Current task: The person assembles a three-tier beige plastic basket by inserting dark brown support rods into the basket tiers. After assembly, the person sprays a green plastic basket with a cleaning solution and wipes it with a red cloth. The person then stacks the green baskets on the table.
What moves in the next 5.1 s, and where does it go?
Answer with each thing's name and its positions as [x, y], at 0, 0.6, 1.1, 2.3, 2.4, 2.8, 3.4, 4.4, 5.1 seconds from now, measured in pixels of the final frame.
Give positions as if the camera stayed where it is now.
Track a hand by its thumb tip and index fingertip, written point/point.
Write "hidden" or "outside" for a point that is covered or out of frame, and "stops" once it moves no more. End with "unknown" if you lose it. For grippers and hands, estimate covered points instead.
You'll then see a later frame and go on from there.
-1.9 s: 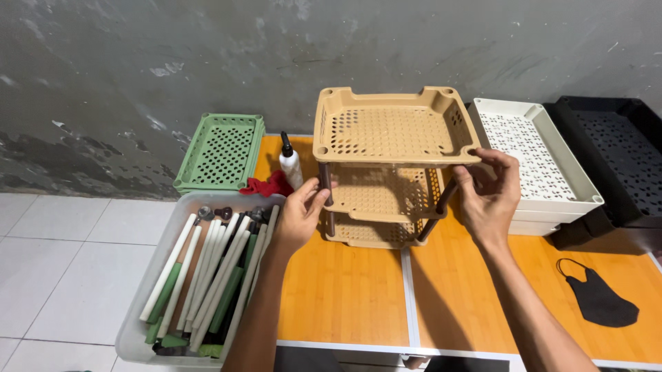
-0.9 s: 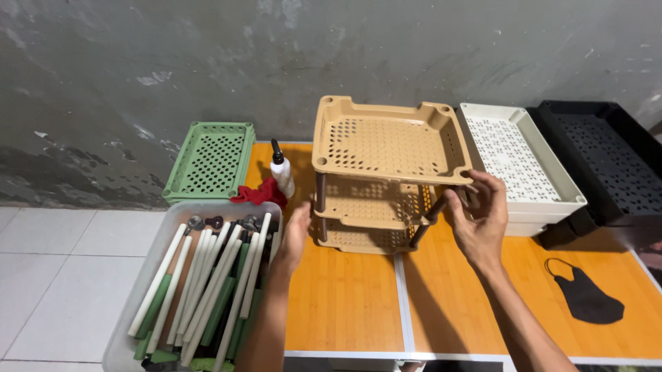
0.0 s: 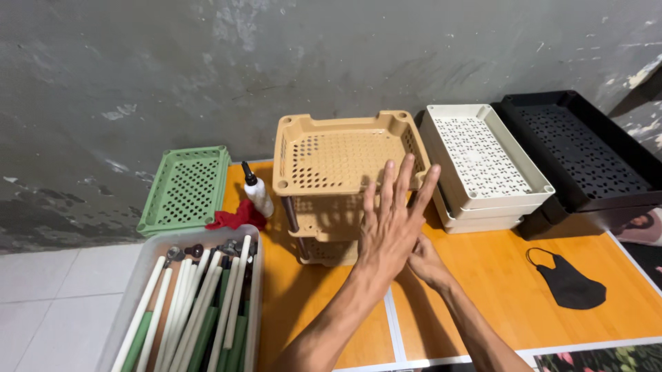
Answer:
beige three-tier plastic rack: [345, 190] [341, 187] [336, 170] [337, 168] [337, 169] [334, 173] [330, 173] [332, 179] [347, 180]
left hand: [399, 223]/[436, 175] [401, 223]/[419, 194] [352, 202]/[348, 182] [389, 190]/[386, 188] [389, 190]/[385, 189] [366, 236]/[363, 226] [318, 220]/[305, 209] [308, 215]/[294, 201] [310, 228]/[300, 213]
right hand: [398, 246]/[403, 227] [386, 241]/[394, 228] [351, 241]/[357, 233] [385, 205]/[385, 198] [385, 206]/[384, 198] [397, 211]/[407, 198] [321, 237]/[324, 218] [331, 248]/[346, 224] [392, 206]/[403, 187]

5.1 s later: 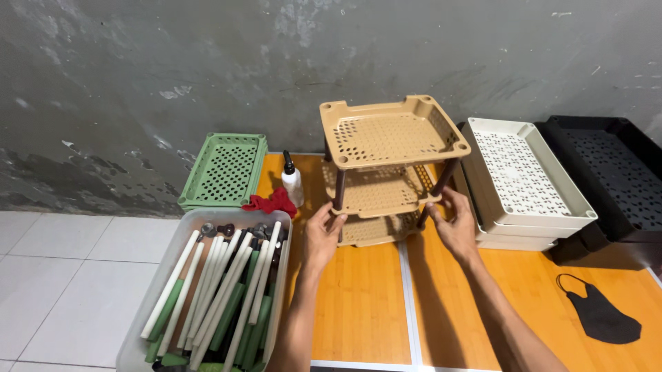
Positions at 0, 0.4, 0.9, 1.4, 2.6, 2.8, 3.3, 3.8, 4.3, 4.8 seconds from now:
beige three-tier plastic rack: [386, 174] [384, 167] [386, 168] [385, 166] [382, 162] [380, 161] [384, 160] stops
left hand: [344, 216]/[335, 201] [369, 229]/[352, 210] [356, 216]/[361, 214] [360, 217]/[369, 216] [354, 214]/[349, 208] [355, 215]/[351, 208] [357, 213]/[353, 207] [352, 211]/[350, 205] [353, 194]/[357, 203] [360, 194]/[362, 207]
right hand: [428, 205]/[441, 187] [371, 215]/[373, 196] [377, 211]/[375, 205] [379, 213]/[377, 204] [439, 188]/[446, 180] [376, 205]/[375, 188] [362, 201]/[361, 192] [363, 204]/[362, 194] [374, 192]/[387, 174] [367, 180]/[362, 157]

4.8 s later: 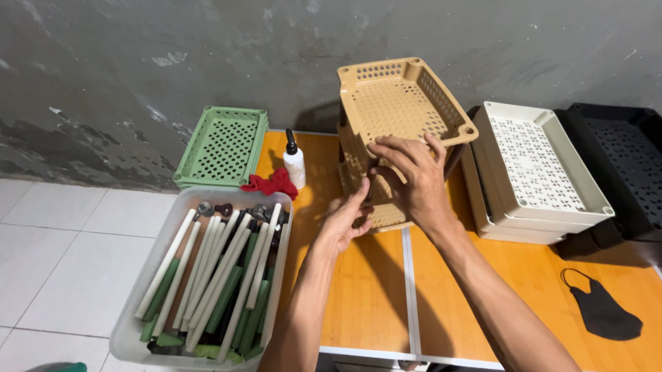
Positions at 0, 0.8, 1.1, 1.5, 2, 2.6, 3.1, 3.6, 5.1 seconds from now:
beige three-tier plastic rack: [395, 145] [395, 145] [397, 148] [414, 126] [423, 162] [401, 198] [399, 210] stops
left hand: [367, 184]/[367, 197] [367, 195]/[353, 186] [372, 192]/[364, 181] [401, 159]/[399, 147] [405, 164]/[400, 154] [372, 219]/[379, 227] [381, 223]/[379, 203] [373, 234]/[366, 221] [356, 229]/[322, 204]
right hand: [377, 171]/[373, 146] [385, 188]/[398, 160] [360, 230]/[374, 210] [393, 199]/[393, 182] [463, 183]/[456, 172] [443, 226]/[426, 197] [440, 232]/[430, 208] [408, 241]/[413, 221] [398, 243]/[410, 225]

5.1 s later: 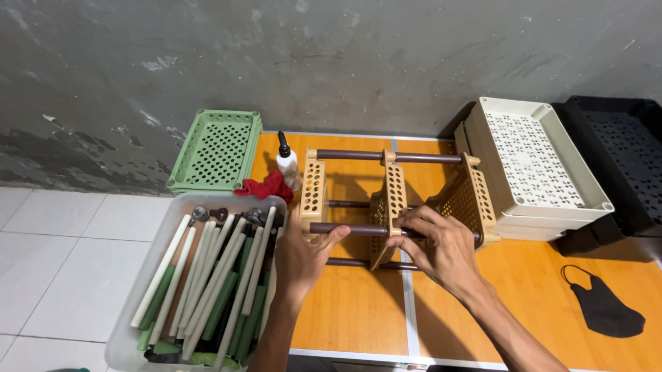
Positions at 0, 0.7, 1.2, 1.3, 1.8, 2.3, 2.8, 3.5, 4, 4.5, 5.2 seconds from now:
beige three-tier plastic rack: [391, 210] [390, 207] [390, 206] [389, 201] [395, 188] [400, 166] [399, 179] [388, 177] [376, 175] [379, 166] [402, 133]
left hand: [348, 230]/[315, 205] [321, 161]/[291, 153] [328, 171]/[314, 148] [330, 166]/[315, 141] [343, 130]/[330, 111] [290, 146]/[315, 154] [325, 145]/[342, 163] [311, 155]/[329, 158] [382, 203]/[370, 194] [314, 145]/[335, 158] [353, 162]/[344, 163]
right hand: [390, 243]/[402, 224] [454, 160]/[471, 145] [466, 164]/[462, 146] [470, 166]/[466, 149] [475, 160]/[478, 143] [478, 191]/[466, 189] [505, 187]/[472, 184] [446, 203]/[444, 194] [456, 184]/[443, 178] [442, 209]/[452, 184] [448, 169]/[453, 154]

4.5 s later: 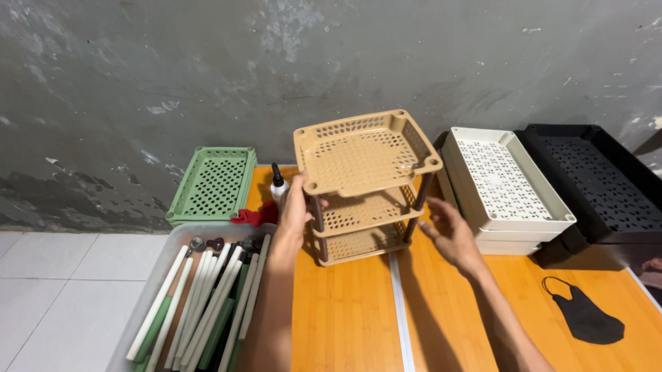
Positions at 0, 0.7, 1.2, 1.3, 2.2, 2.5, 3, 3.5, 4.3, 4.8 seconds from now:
beige three-tier plastic rack: [364, 190] [383, 159] [397, 146] [397, 146] [397, 139] stops
stack of green plastic baskets: [214, 186] [214, 186] [214, 186] [214, 186] [214, 186] [214, 186] [214, 186] [220, 177] [199, 131] [223, 147]
left hand: [303, 173]/[323, 184] [340, 188]/[332, 189] [358, 172]/[349, 173] [358, 173]/[348, 173] [285, 194]/[285, 192] [230, 183]/[227, 178] [188, 179]/[185, 179] [193, 191]/[187, 199] [159, 146]/[153, 152] [170, 158]/[165, 166]
right hand: [422, 225]/[430, 203] [425, 189]/[429, 176] [431, 170]/[440, 159] [432, 169]/[441, 158] [364, 190]/[361, 185] [297, 178]/[292, 175] [235, 173]/[254, 162] [240, 182]/[252, 180] [230, 137]/[235, 139] [275, 130]/[297, 124]

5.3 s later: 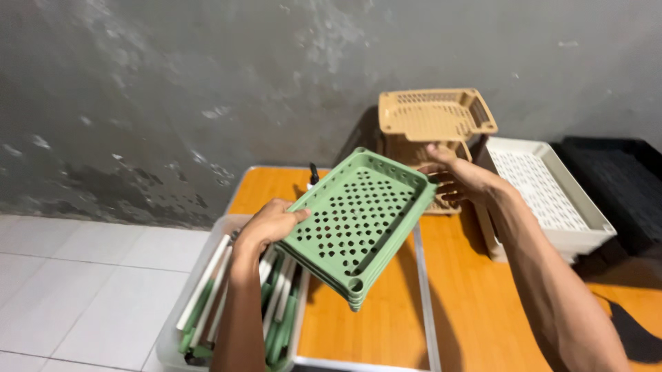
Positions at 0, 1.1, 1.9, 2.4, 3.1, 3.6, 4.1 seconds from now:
beige three-tier plastic rack: [429, 143] [429, 143] [429, 143] [426, 145] [328, 84] [263, 126] [266, 135]
stack of green plastic baskets: [354, 221] [408, 247] stops
left hand: [307, 211]/[306, 214] [361, 236]/[362, 239] [392, 154]/[382, 146] [390, 140]/[380, 134] [272, 83]/[258, 79] [219, 124]/[210, 119] [220, 131]/[211, 126]
right hand: [433, 148]/[420, 171] [460, 255]/[470, 257] [483, 155]/[495, 145] [473, 146]/[478, 134] [372, 86]/[377, 70] [298, 128]/[300, 117] [294, 138]/[297, 126]

